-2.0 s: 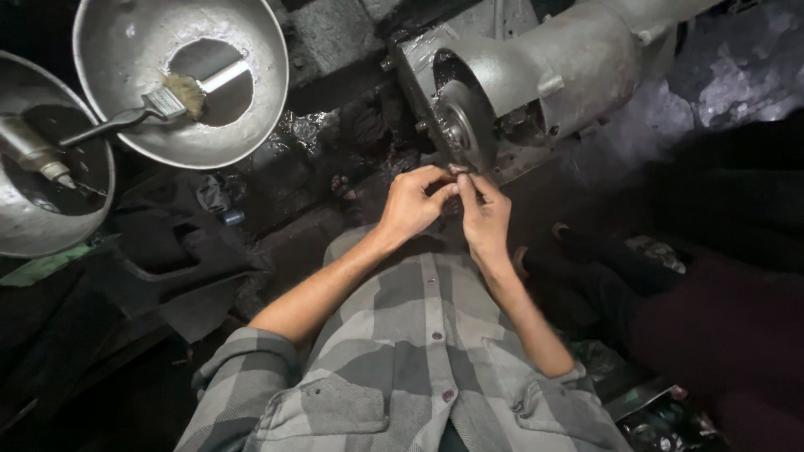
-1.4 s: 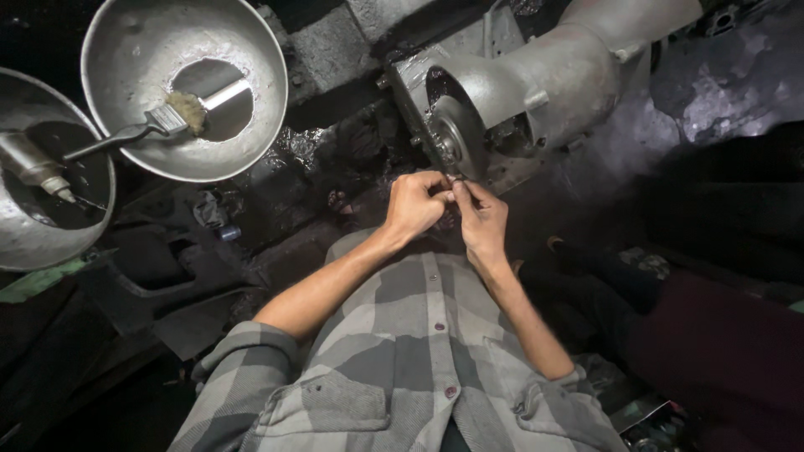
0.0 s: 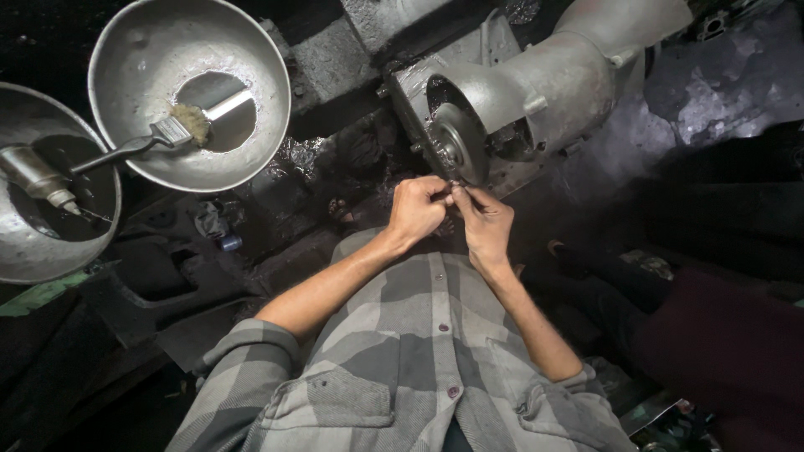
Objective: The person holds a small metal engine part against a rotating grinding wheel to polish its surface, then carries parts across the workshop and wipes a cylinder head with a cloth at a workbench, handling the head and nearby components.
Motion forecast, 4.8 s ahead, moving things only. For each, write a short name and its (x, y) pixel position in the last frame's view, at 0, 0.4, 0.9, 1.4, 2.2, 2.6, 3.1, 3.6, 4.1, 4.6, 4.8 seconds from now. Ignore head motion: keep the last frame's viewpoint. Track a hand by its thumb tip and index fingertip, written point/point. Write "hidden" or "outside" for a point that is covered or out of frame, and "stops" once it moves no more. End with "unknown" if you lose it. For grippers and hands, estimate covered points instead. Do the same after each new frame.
small metal engine valve: (452, 186) (452, 188) (452, 187) (451, 188) (476, 195) (474, 199) (451, 191) (455, 191) (458, 190) (457, 186) (456, 184)
left hand: (450, 195)/(452, 190) (448, 194)/(453, 193) (447, 195)/(452, 192) (442, 197)/(448, 196) (467, 204)/(471, 203) (472, 209)/(474, 200) (451, 203)/(450, 199) (454, 203)/(453, 201) (460, 201)/(460, 198) stops
right hand: (456, 191)/(455, 183) (456, 193)/(454, 188) (455, 192)/(455, 186) (455, 192)/(455, 186) (467, 197)/(474, 193) (467, 203)/(478, 195) (459, 195)/(450, 192) (461, 197)/(453, 192) (465, 195)/(459, 190) stops

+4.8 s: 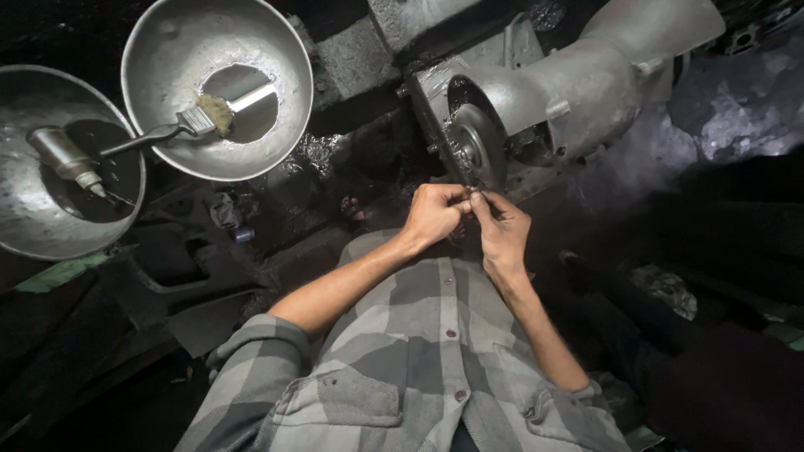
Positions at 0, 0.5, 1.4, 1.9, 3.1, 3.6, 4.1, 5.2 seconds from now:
small metal engine valve: (470, 190) (472, 189) (480, 203) (463, 182) (465, 184) (467, 187) (465, 187) (485, 193)
left hand: (471, 200)/(472, 205) (470, 200)/(471, 208) (477, 212)/(482, 204) (460, 194)/(459, 184) (459, 198)/(458, 193) (460, 198)/(461, 194) (458, 197)/(462, 195) (464, 201)/(476, 195)
right hand: (476, 197)/(474, 191) (474, 197)/(475, 190) (478, 203)/(484, 198) (467, 189)/(459, 180) (470, 193)/(464, 185) (470, 195)/(464, 189) (469, 196)/(464, 189) (476, 194)/(482, 186)

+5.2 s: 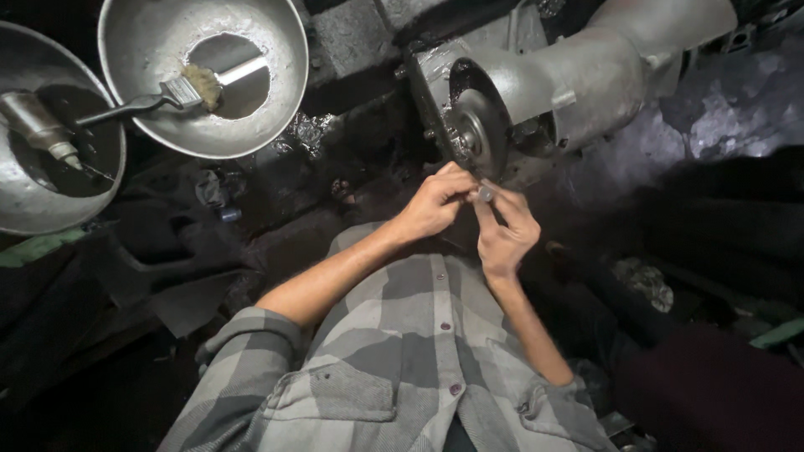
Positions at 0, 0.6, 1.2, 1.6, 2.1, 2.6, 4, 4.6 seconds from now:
small metal engine valve: (484, 193) (455, 175) (453, 169) (454, 169) (455, 169) (456, 171) (465, 211) (472, 188)
left hand: (462, 200)/(475, 195) (451, 190)/(449, 182) (449, 182)/(447, 175) (448, 182)/(450, 175) (448, 182)/(455, 175) (447, 185)/(454, 184) (448, 204)/(449, 196) (462, 188)/(467, 188)
right hand: (475, 194)/(482, 186) (461, 183)/(449, 174) (459, 176)/(449, 169) (457, 177)/(451, 169) (458, 179)/(452, 172) (456, 181)/(456, 174) (460, 221)/(474, 202) (470, 195)/(477, 187)

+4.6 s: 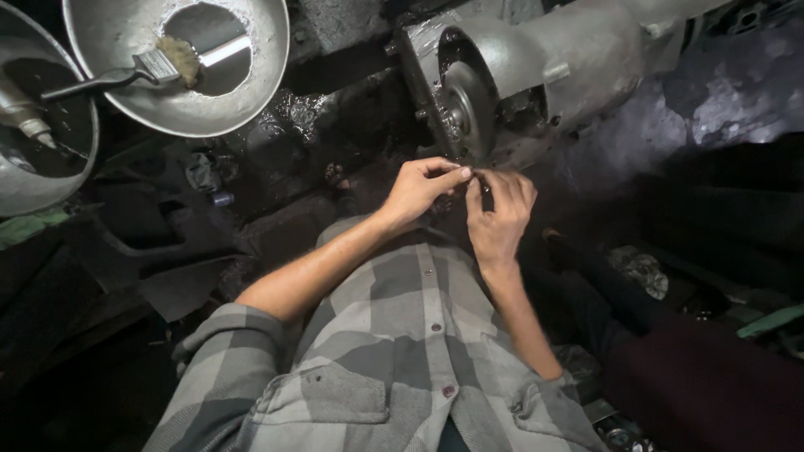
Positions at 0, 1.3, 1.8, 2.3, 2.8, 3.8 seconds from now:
small metal engine valve: (475, 173) (474, 160) (474, 159) (467, 163) stops
left hand: (465, 173)/(469, 174) (463, 160)/(467, 160) (463, 162)/(468, 161) (457, 163)/(460, 162) stops
right hand: (473, 181)/(481, 173) (474, 165)/(478, 158) (476, 163)/(481, 163) (465, 173)/(475, 162) (465, 165)/(472, 153) (471, 162)/(461, 159)

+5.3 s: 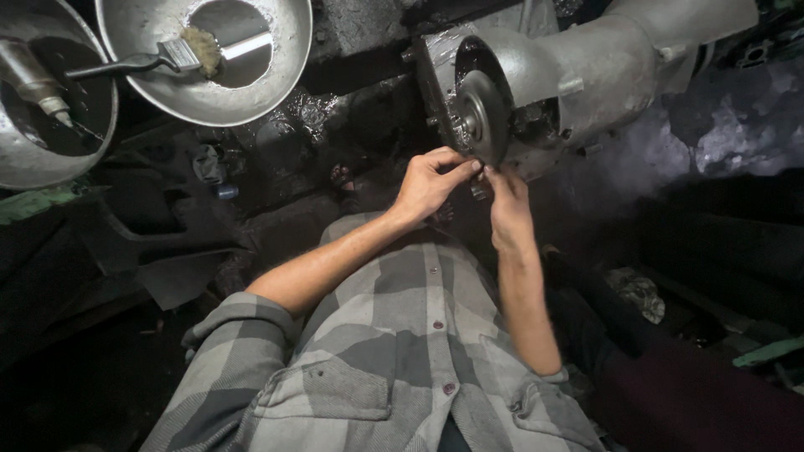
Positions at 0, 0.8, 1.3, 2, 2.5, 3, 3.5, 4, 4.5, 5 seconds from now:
small metal engine valve: (485, 167) (481, 169) (481, 167) (482, 167) (480, 166) (468, 181) (470, 171) (479, 166) stops
left hand: (474, 168)/(477, 166) (471, 170)/(473, 167) (471, 170)/(472, 169) (473, 170)/(473, 167) (471, 169)/(472, 170) (458, 181)/(457, 178) (449, 173)/(451, 166) (458, 164)/(458, 164) (455, 159)/(457, 165) (460, 159)/(463, 165)
right hand: (492, 171)/(483, 166) (482, 175)/(485, 169) (489, 170)/(480, 165) (484, 172)/(484, 169) (487, 169)/(481, 167) (476, 186)/(481, 178) (485, 180)/(495, 173) (497, 173)/(499, 165) (495, 171)/(492, 165) (502, 165)/(497, 157)

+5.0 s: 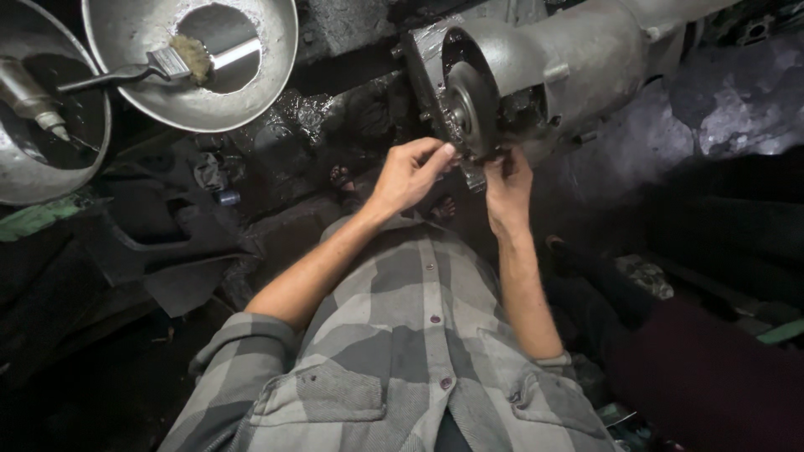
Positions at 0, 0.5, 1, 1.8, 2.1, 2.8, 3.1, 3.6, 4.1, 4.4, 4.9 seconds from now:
small metal engine valve: (474, 156) (479, 152) (472, 151) (475, 160) (473, 149) (467, 143) (487, 150) (478, 148) (482, 151) (482, 153) (493, 159)
left hand: (451, 150)/(456, 156) (459, 145)/(470, 152) (454, 138)/(469, 150) (456, 160)/(460, 164) (450, 149)/(455, 150) (445, 132)/(454, 140) (468, 146)/(470, 154) (457, 141)/(463, 149) (462, 144)/(468, 152) (460, 143)/(466, 151) (474, 147)/(475, 156)
right hand: (495, 154)/(490, 146) (502, 145)/(489, 144) (496, 137)/(476, 149) (490, 163)/(497, 149) (486, 158)/(493, 144) (481, 151)/(485, 143) (508, 146)/(503, 141) (501, 144)/(482, 150) (510, 141)/(479, 143) (509, 141)/(482, 145) (527, 141)/(501, 157)

